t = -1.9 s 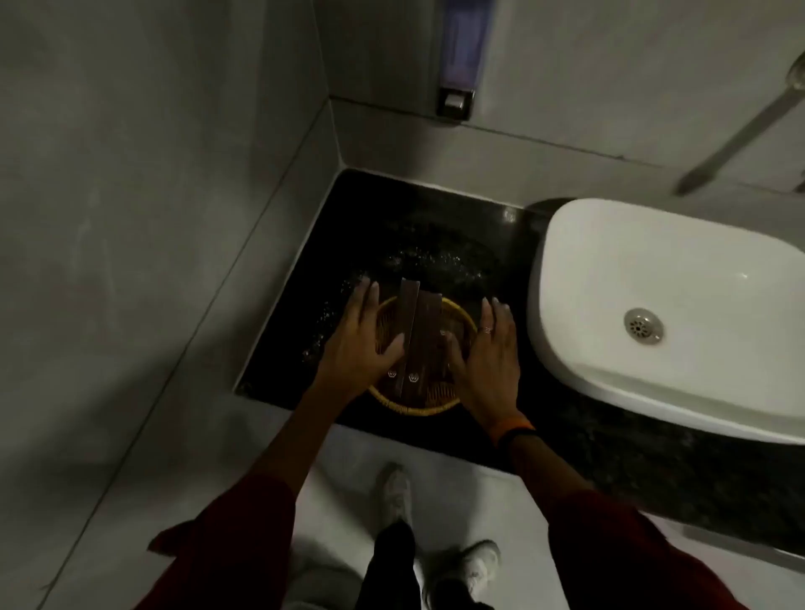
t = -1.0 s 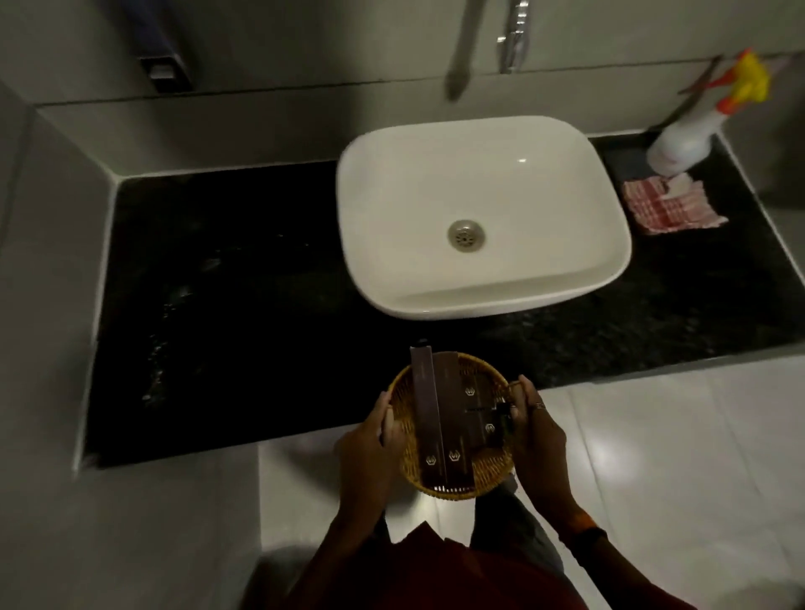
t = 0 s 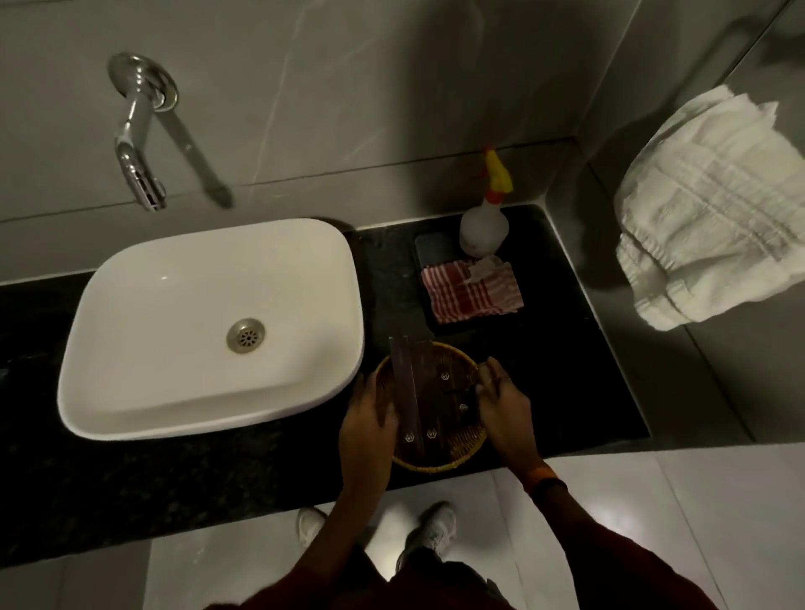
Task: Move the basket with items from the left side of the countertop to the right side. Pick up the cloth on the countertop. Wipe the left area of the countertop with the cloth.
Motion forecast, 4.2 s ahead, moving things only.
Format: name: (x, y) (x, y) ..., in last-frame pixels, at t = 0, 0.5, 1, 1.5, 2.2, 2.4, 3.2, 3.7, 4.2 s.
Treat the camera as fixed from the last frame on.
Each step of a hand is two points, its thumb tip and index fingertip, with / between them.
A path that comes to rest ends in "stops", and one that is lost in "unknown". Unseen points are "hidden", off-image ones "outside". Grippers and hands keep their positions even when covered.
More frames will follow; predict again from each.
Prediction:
red and white checked cloth: (470, 289) (471, 291) (468, 286) (334, 342) (57, 507) (70, 481) (105, 378) (39, 373) outside
left hand: (389, 403)/(373, 373) (448, 291)/(442, 288) (446, 285)/(438, 276) (284, 357)/(285, 315) outside outside (21, 482)/(12, 448) (23, 484)/(8, 448) (10, 482)/(0, 451)
right hand: (479, 382)/(491, 360) (494, 283)/(500, 275) (479, 274)/(485, 278) (333, 323)/(360, 301) (62, 460)/(74, 467) (74, 473)/(110, 449) (50, 397)/(99, 355) (1, 404)/(4, 361) outside

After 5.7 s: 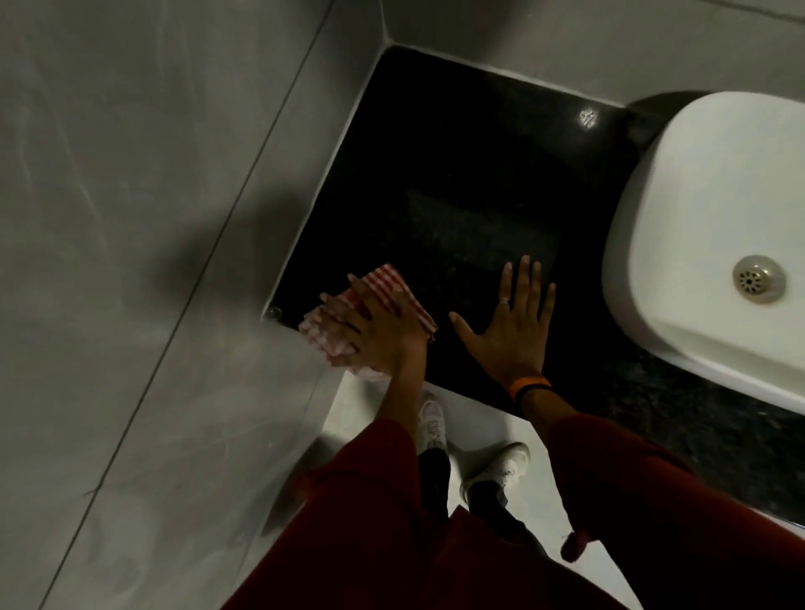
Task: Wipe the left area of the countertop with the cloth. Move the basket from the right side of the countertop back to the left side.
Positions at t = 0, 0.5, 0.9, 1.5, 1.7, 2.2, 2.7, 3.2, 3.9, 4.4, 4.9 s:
round wicker basket with toiletry boxes: outside outside outside outside outside outside outside outside outside (544, 400) (461, 304)
red and white checked cloth: (367, 322) (383, 320) (482, 350) (494, 283) (484, 216) (491, 175) (485, 181) stops
left hand: (399, 289)/(353, 282) (383, 247)/(367, 211) (425, 271)/(414, 231) (430, 273)/(416, 233) (431, 273)/(415, 232) (436, 275)/(421, 233) (560, 426)/(554, 367) outside outside (496, 379)/(499, 334) (411, 284)/(404, 235)
right hand: (455, 314)/(514, 268) (339, 355)/(358, 308) (488, 369)/(472, 335) (451, 299)/(473, 254) (453, 242)/(452, 197) (456, 228)/(461, 181) (598, 458)/(644, 416) outside outside (639, 429)/(646, 406) (532, 299)/(532, 296)

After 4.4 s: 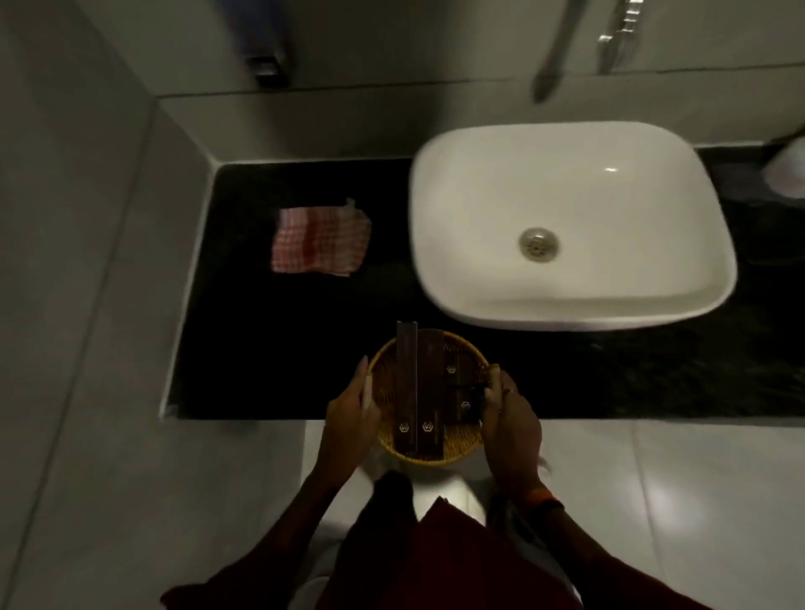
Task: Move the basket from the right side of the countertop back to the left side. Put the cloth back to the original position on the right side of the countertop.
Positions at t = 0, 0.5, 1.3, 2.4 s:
round wicker basket with toiletry boxes: (429, 396) (337, 341) stops
red and white checked cloth: (321, 240) (321, 240) (324, 211) outside
left hand: (371, 392)/(363, 354) (283, 340)/(266, 303) (296, 200)/(299, 200) outside
right hand: (492, 388)/(496, 368) (375, 317)/(381, 315) (346, 195)/(353, 207) outside

